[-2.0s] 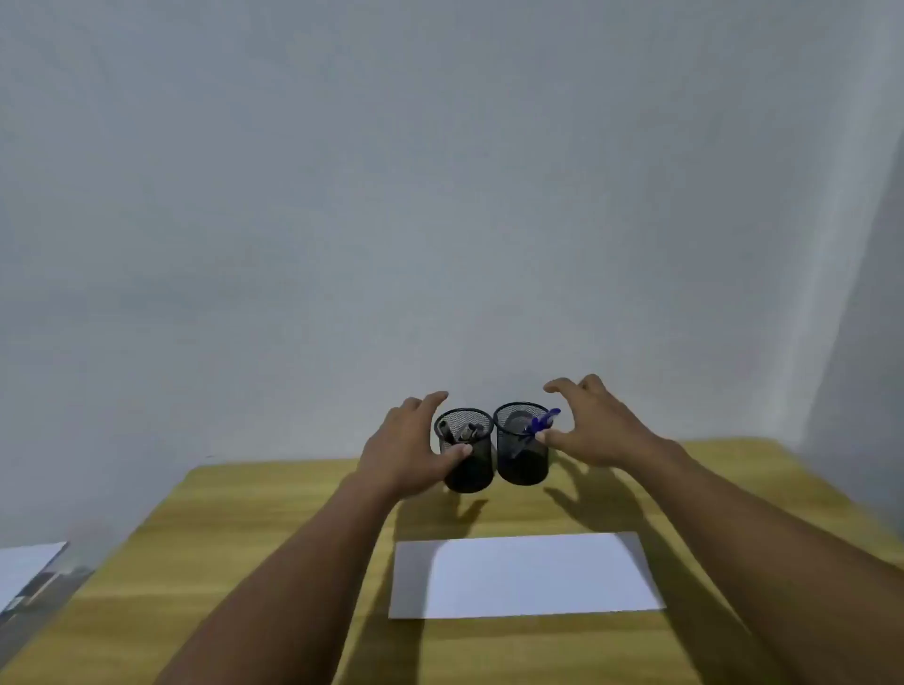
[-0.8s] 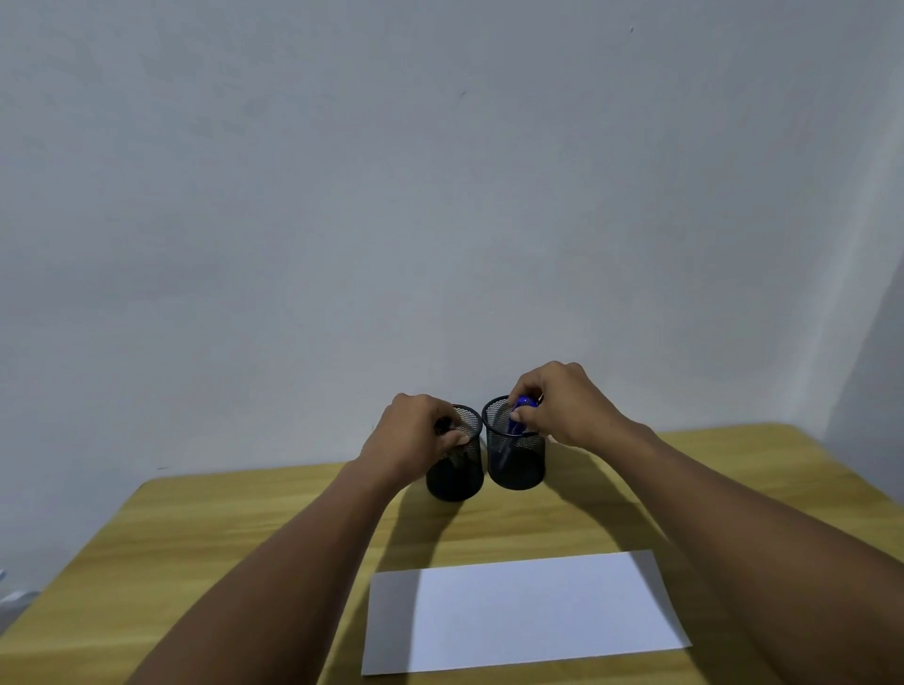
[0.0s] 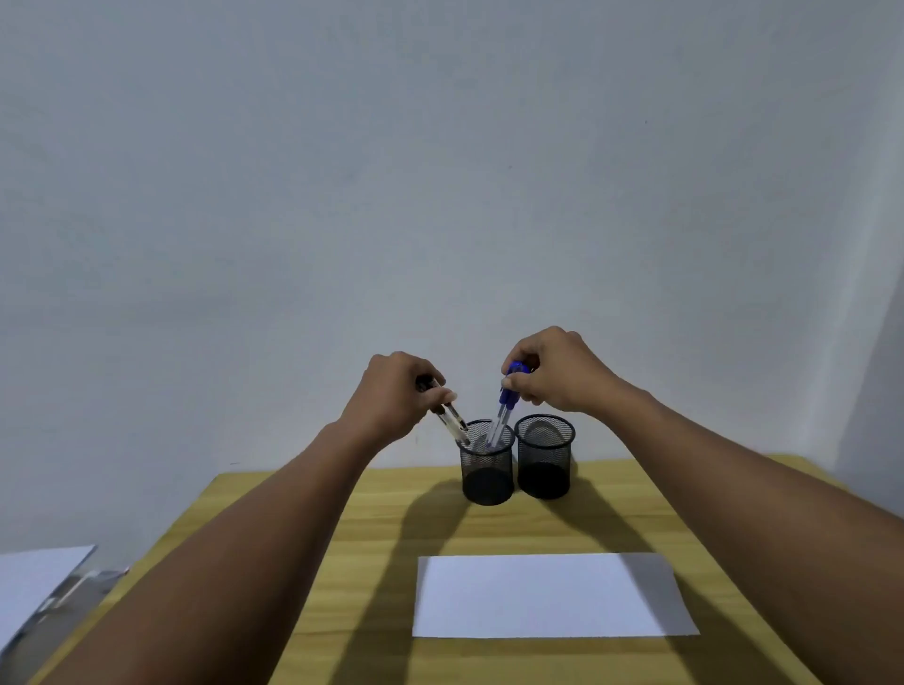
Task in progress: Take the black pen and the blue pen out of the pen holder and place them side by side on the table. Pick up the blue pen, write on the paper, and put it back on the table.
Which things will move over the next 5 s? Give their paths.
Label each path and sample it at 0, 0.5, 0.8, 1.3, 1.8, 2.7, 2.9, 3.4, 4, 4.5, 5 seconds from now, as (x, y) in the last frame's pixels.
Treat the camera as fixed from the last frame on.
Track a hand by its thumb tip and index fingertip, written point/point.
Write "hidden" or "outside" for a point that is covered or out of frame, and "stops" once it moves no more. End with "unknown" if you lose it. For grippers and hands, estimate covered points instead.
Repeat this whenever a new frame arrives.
blue pen: (507, 404) (386, 591) (390, 599) (388, 585) (395, 576) (417, 500) (441, 506) (474, 494) (502, 509) (501, 543) (493, 524)
blue pen: (501, 403) (340, 595) (334, 583) (315, 576) (307, 595) stops
black pen: (449, 405) (325, 591) (325, 581) (311, 590) (298, 595) (269, 621) stops
black pen with white label: (442, 414) (314, 593) (300, 592) (305, 580) (291, 582) (279, 589) stops
black pen with white label: (448, 412) (332, 589) (317, 593) (325, 575) (323, 572) (333, 541) stops
blue pen cap: hidden hidden hidden hidden (397, 533) (377, 493) (395, 506) (435, 539) (411, 552) (436, 538) (432, 538)
left hand: (451, 393)/(442, 390) (341, 531)/(331, 530) (340, 540)/(333, 538) (351, 551)/(355, 525) (344, 540)/(343, 517) (371, 499)/(376, 453) (403, 511)/(406, 497) (440, 537)/(440, 549) (413, 557)/(409, 552) (438, 537)/(434, 519) (434, 580)/(434, 553)
right hand: (510, 381)/(512, 380) (390, 533)/(394, 533) (385, 548)/(380, 548) (381, 546)/(378, 527) (387, 545)/(395, 524) (396, 500)/(395, 477) (413, 505)/(420, 488) (446, 488)/(460, 508) (461, 511)/(467, 525) (475, 539)/(465, 556) (458, 534)/(458, 541)

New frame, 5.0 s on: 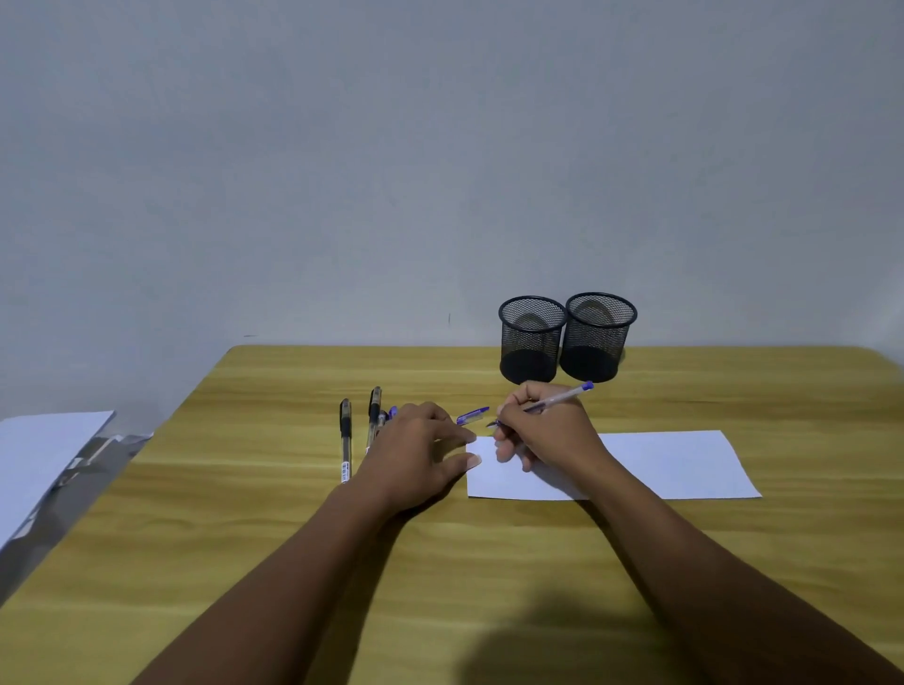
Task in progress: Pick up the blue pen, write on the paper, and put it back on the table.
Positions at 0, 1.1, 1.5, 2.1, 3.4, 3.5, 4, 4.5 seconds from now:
blue pen: (542, 404) (522, 419) (525, 419) (530, 418) (533, 384) (531, 385) (531, 379) (765, 394)
blue pen cap: (473, 415) (473, 415) (473, 415) (473, 415) (480, 401) (481, 403) (484, 378) (728, 359)
left hand: (479, 455)/(476, 430) (477, 455)/(470, 424) (477, 455)/(469, 427) (478, 455)/(469, 425) (482, 412)/(479, 404) (476, 410)/(477, 407) (480, 394)/(476, 382) (708, 412)/(674, 344)
right hand: (504, 412)/(502, 419) (478, 425)/(491, 435) (480, 428)/(492, 436) (486, 430)/(498, 437) (504, 384)/(504, 396) (502, 386)/(502, 397) (549, 363)/(545, 384) (788, 413)/(773, 403)

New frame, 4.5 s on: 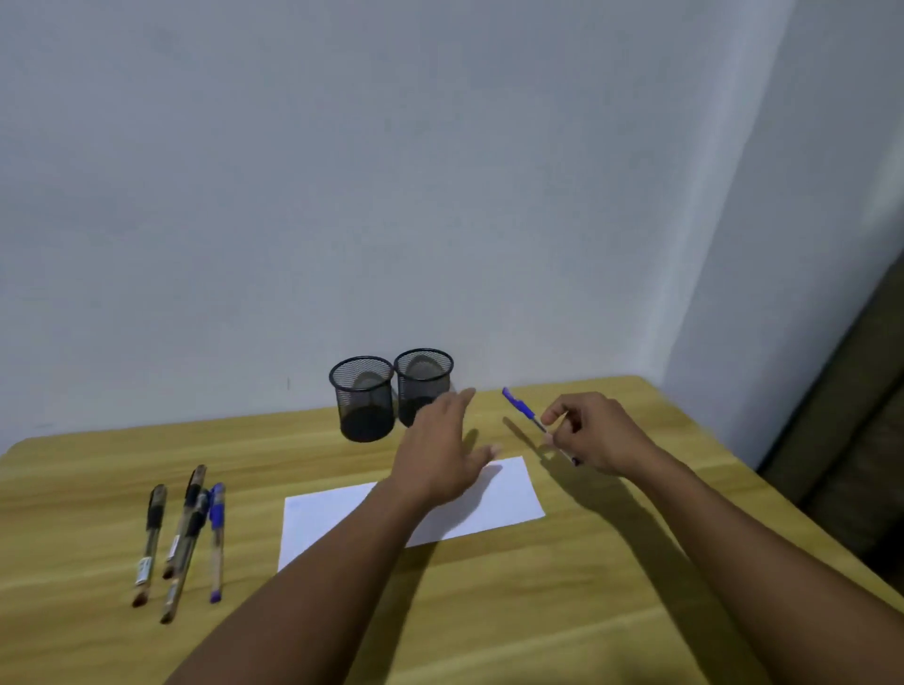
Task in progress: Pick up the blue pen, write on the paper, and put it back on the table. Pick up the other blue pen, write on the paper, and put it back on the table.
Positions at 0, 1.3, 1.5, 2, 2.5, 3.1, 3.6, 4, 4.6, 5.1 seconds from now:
blue pen: (540, 424) (614, 444) stops
blue pen: (218, 542) (218, 542) (218, 542) (231, 483) (257, 456) (353, 430) (360, 455) (364, 467) (344, 475) (342, 482)
blue pen cap: (513, 398) (594, 416) stops
blue pen cap: (218, 499) hidden hidden (249, 464) (232, 427) (300, 475) (270, 490) (298, 485) (289, 486) (289, 486)
left hand: (497, 446)/(472, 390) (299, 482)/(284, 454) (232, 500)/(219, 480) (238, 484)/(234, 484) (254, 443)/(241, 428) (291, 489)/(281, 502) (286, 492)/(278, 493) (314, 484)/(306, 477) (297, 530)/(295, 503) (298, 530)/(296, 502)
right hand: (559, 437)/(547, 431) (358, 476)/(351, 483) (318, 510)/(313, 519) (317, 507)/(308, 515) (294, 468)/(297, 464) (344, 416)/(354, 432) (337, 459)/(328, 475) (337, 477)/(336, 487) (312, 497)/(321, 501) (309, 508)/(316, 507)

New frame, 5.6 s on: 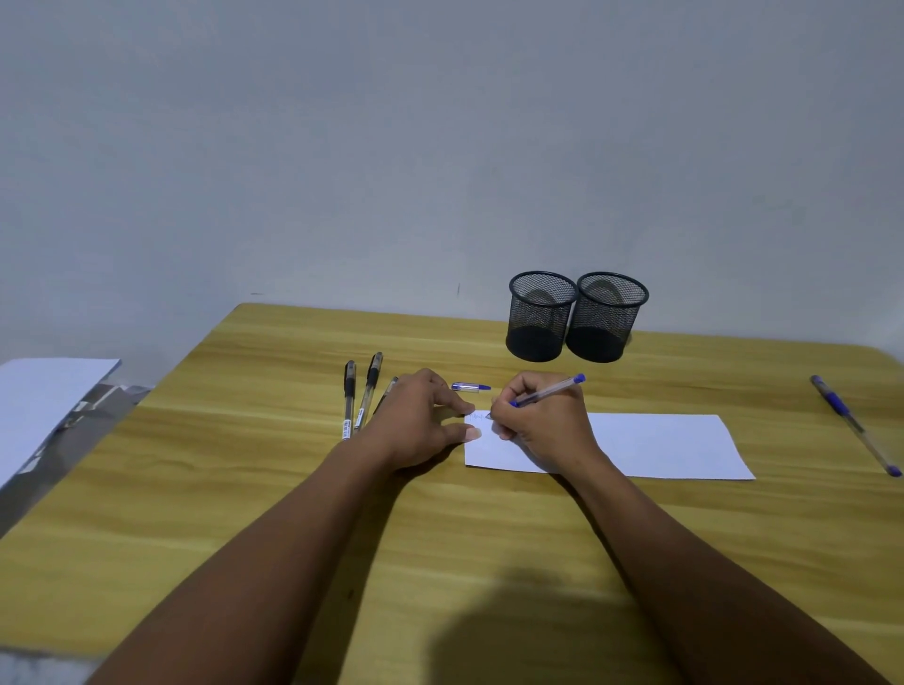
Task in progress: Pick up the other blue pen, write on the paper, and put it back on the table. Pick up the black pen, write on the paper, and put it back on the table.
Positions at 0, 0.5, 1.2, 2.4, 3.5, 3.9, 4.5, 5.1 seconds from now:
blue pen: (540, 395) (542, 394) (561, 366) (546, 363) (837, 402) (842, 401) (854, 428) (854, 428)
black pen: (388, 391) (388, 391) (388, 391) (388, 391) (388, 391) (388, 391) (395, 378) (402, 365)
blue pen cap: (470, 387) (470, 387) (477, 385) (494, 379) (826, 391) (829, 386) (818, 389) (818, 389)
black pen cap: hidden hidden hidden hidden (411, 388) (411, 388) (411, 364) (410, 341)
left hand: (478, 429)/(474, 403) (477, 430)/(472, 404) (479, 381)/(473, 369) (492, 382)/(489, 381) (708, 441)/(703, 402) (703, 440)/(699, 404) (439, 391)/(430, 370) (403, 362)/(409, 354)
right hand: (492, 407)/(501, 413) (495, 411)/(503, 412) (525, 363)/(517, 374) (520, 365)/(514, 373) (848, 417)/(839, 411) (844, 410)/(844, 408) (506, 403)/(501, 407) (460, 395)/(466, 400)

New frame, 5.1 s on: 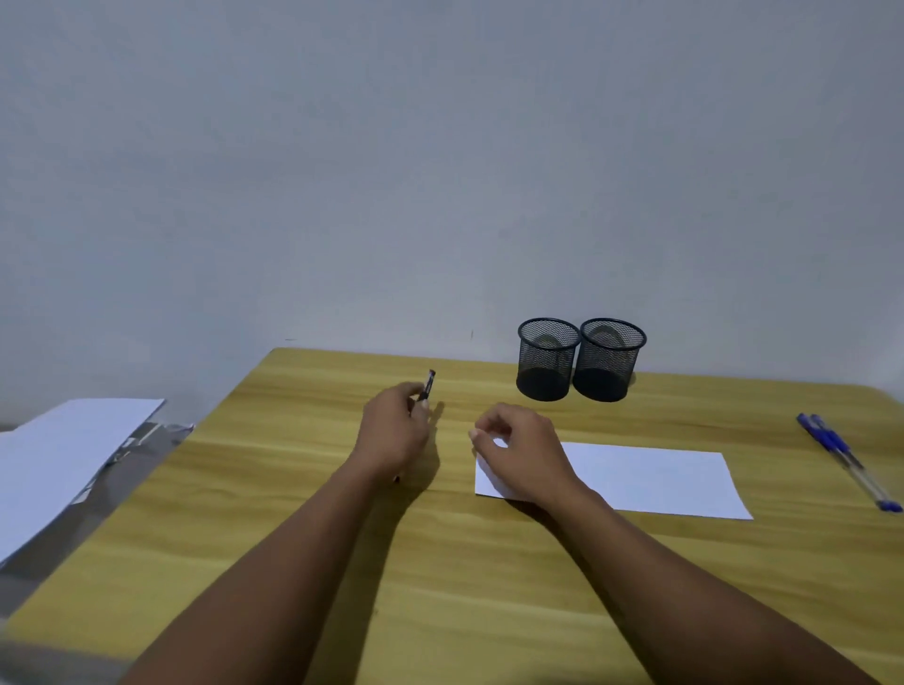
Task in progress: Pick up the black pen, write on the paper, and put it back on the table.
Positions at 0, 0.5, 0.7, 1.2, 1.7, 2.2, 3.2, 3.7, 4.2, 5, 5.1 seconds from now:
black pen: (422, 403) (436, 395) (472, 393) (526, 399) (524, 385) (531, 401) (577, 405) (567, 422) (550, 407) (553, 420) (552, 420)
black pen cap: (429, 381) (420, 351) (436, 365) (477, 421) (471, 412) (478, 425) (466, 428) stops
left hand: (422, 401)/(427, 394) (435, 370)/(425, 370) (434, 368)/(423, 356) (483, 421)/(479, 433) (478, 413)/(469, 425) (485, 428)/(474, 437) (463, 429)/(460, 430) (472, 436)/(472, 413) (485, 456)/(486, 439) stops
right hand: (474, 431)/(479, 436) (443, 436)/(457, 416) (492, 414)/(485, 403) (497, 398)/(501, 403) (498, 382)/(498, 395) (498, 404)/(501, 416) (538, 416)/(538, 423) (537, 432)/(532, 440) (519, 422)/(521, 429) (513, 443)/(519, 446) (512, 441)/(517, 443)

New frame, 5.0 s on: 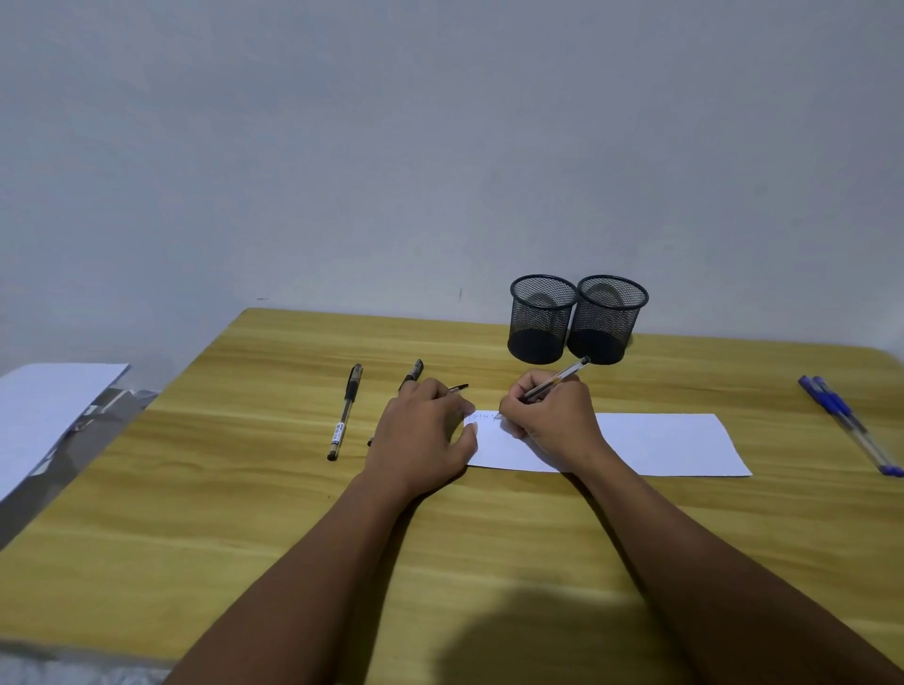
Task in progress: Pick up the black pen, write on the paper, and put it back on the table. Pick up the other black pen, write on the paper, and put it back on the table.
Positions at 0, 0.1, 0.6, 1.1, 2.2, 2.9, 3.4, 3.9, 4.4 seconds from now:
black pen: (547, 386) (545, 386) (548, 385) (550, 386) (568, 344) (567, 349) (581, 394) (811, 412) (820, 413)
black pen cap: (456, 388) (456, 388) (456, 388) (456, 388) (493, 359) (518, 374) (541, 365) (796, 388) (808, 386)
left hand: (473, 423)/(474, 406) (474, 423)/(474, 406) (473, 423)/(473, 407) (474, 423)/(474, 407) (481, 361)/(485, 361) (514, 373)/(515, 375) (541, 372)/(537, 336) (714, 447)/(709, 395) (713, 453)/(711, 418)
right hand: (503, 409)/(509, 412) (502, 407)/(508, 410) (504, 408)/(512, 410) (508, 410)/(513, 411) (530, 341)/(523, 364) (534, 352)/(534, 365) (598, 400)/(594, 407) (837, 425)/(821, 430) (841, 424)/(840, 423)

